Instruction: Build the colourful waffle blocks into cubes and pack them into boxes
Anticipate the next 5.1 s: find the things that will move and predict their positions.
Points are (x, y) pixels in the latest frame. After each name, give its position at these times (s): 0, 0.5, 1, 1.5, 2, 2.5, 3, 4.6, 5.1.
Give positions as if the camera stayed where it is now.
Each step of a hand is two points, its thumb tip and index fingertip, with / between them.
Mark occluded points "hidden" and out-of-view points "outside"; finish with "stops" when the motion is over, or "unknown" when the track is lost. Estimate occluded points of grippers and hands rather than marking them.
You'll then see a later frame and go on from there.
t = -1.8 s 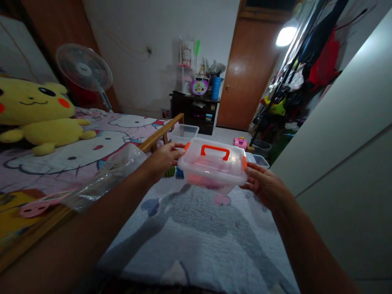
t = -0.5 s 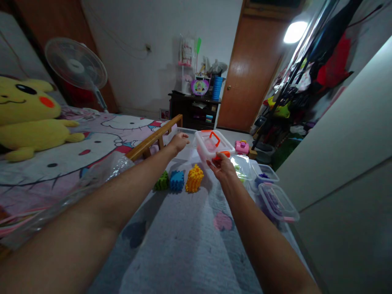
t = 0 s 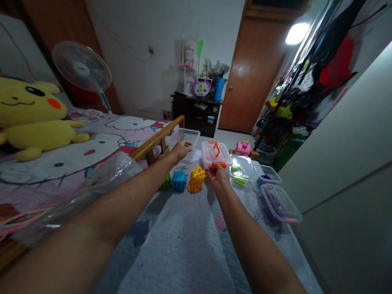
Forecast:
large open clear plastic box: (186, 140) (186, 140) (185, 143) (188, 138) (194, 127) (259, 212) (229, 232) (227, 224) (227, 228)
right hand: (213, 162)/(217, 164) (209, 166)/(212, 167) (215, 167)/(216, 165) (197, 159)/(191, 150) (206, 145)/(218, 136) (283, 225)/(278, 198) (260, 237)/(256, 212) (256, 217)/(240, 203) (259, 221)/(238, 209)

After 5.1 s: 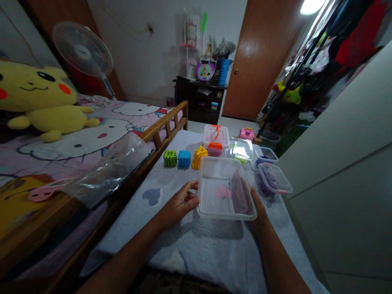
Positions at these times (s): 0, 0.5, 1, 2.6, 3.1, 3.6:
large open clear plastic box: (225, 190) (225, 190) (226, 202) (228, 199) stops
left hand: (199, 198)/(202, 184) (202, 193)/(199, 178) (191, 179)/(187, 184) (199, 189)/(201, 178) (171, 160)/(172, 147) (170, 164)/(175, 151)
right hand: (252, 187)/(236, 181) (240, 173)/(236, 167) (231, 173)/(220, 163) unknown

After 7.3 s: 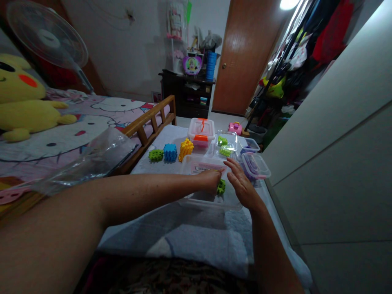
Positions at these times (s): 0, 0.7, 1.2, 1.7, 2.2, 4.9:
left hand: (214, 194)/(228, 172) (169, 150)/(174, 144) (153, 162)/(158, 151) (155, 162)/(159, 154) (152, 162)/(152, 155) unknown

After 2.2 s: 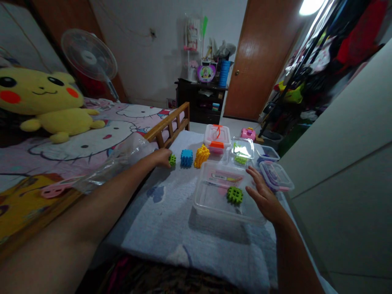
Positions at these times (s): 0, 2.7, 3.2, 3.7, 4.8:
green waffle block stack: (172, 160) hidden (235, 207) stops

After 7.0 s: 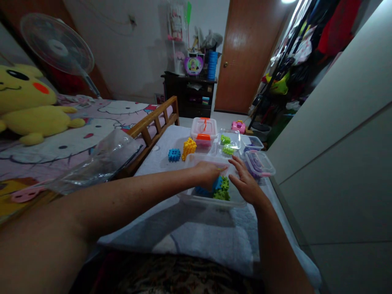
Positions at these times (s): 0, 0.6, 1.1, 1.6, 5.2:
left hand: (211, 190)/(227, 172) (205, 196)/(212, 184) (199, 193)/(209, 180) (203, 192)/(213, 177) unknown

